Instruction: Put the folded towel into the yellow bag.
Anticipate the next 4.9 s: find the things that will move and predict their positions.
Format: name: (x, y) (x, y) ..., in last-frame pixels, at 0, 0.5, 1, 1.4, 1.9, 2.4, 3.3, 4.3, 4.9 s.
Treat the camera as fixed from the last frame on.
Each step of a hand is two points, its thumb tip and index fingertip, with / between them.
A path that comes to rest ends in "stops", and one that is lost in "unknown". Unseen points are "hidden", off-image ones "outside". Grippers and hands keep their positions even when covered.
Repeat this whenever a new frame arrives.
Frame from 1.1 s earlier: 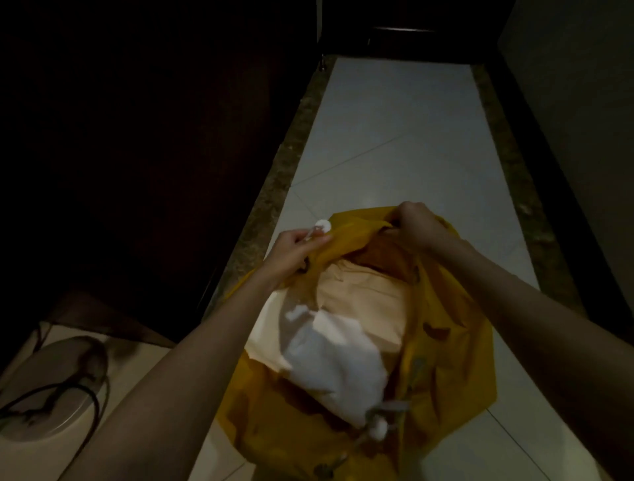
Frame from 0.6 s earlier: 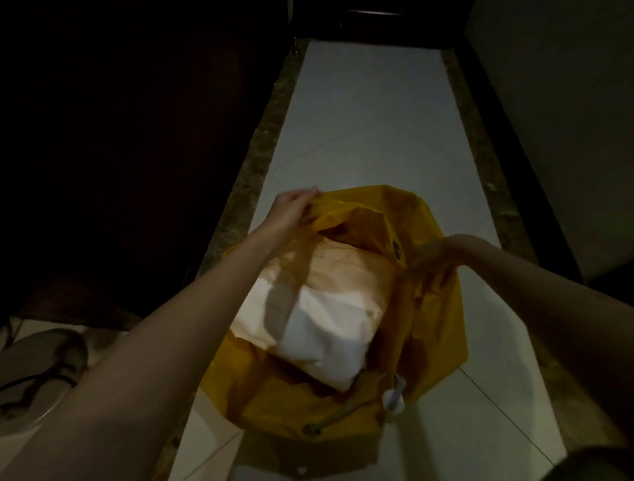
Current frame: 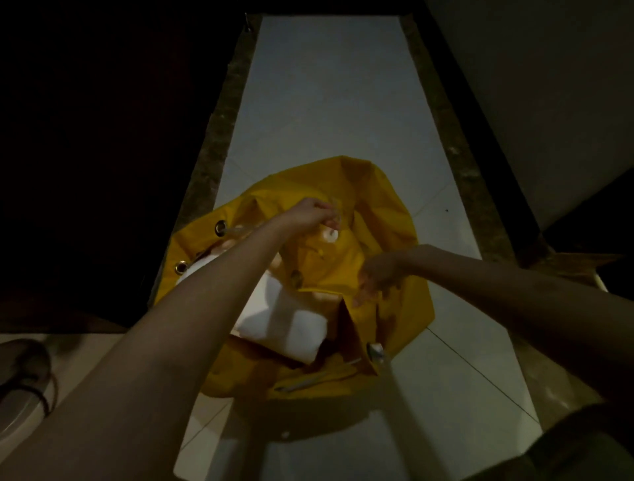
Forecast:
yellow drawstring bag: (307, 278) (309, 278) (309, 268) (310, 268) (307, 268) (302, 271) (304, 260) (312, 251) (317, 250)
left hand: (333, 213)/(336, 215) (348, 231)/(353, 234) (350, 224)/(358, 245) (354, 252)/(356, 256) (340, 191)/(343, 198) (325, 190)/(329, 195) (308, 218)/(312, 231) (233, 126)/(213, 133) (227, 182)/(241, 190)
right hand: (354, 301)/(369, 298) (369, 365)/(374, 360) (368, 253)/(373, 256) (382, 193)/(383, 190) (316, 230)/(306, 224) (310, 207)/(299, 200) (300, 121)/(310, 121) (296, 124)/(290, 129) (250, 210)/(251, 226)

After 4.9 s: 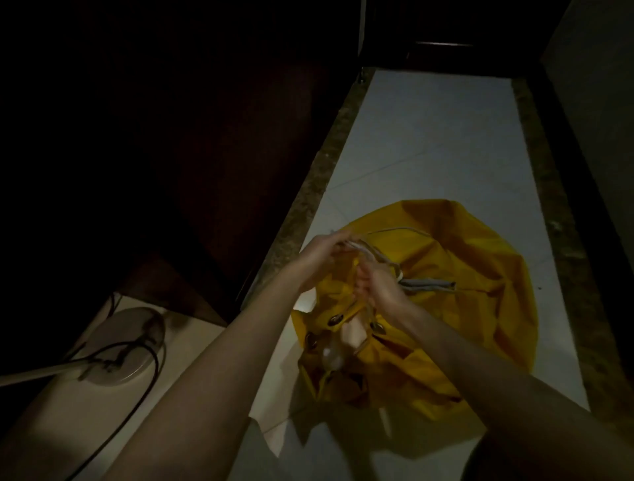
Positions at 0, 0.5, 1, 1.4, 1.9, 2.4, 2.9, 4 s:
yellow drawstring bag: (416, 309) (428, 308) (402, 306) (369, 333) (366, 342) (330, 373) (323, 378) (289, 348)
left hand: (351, 234)/(361, 243) (345, 291)/(332, 296) (395, 198)/(382, 196) (367, 266)/(364, 291) (327, 287)/(299, 325) (373, 125)/(342, 177) (294, 193)/(283, 221) (243, 194)/(240, 230)
right hand: (360, 258)/(362, 274) (373, 223)/(382, 236) (417, 65)/(457, 73) (359, 189)/(374, 199) (329, 132)/(350, 142) outside (307, 200)/(297, 223) (290, 203)/(269, 221)

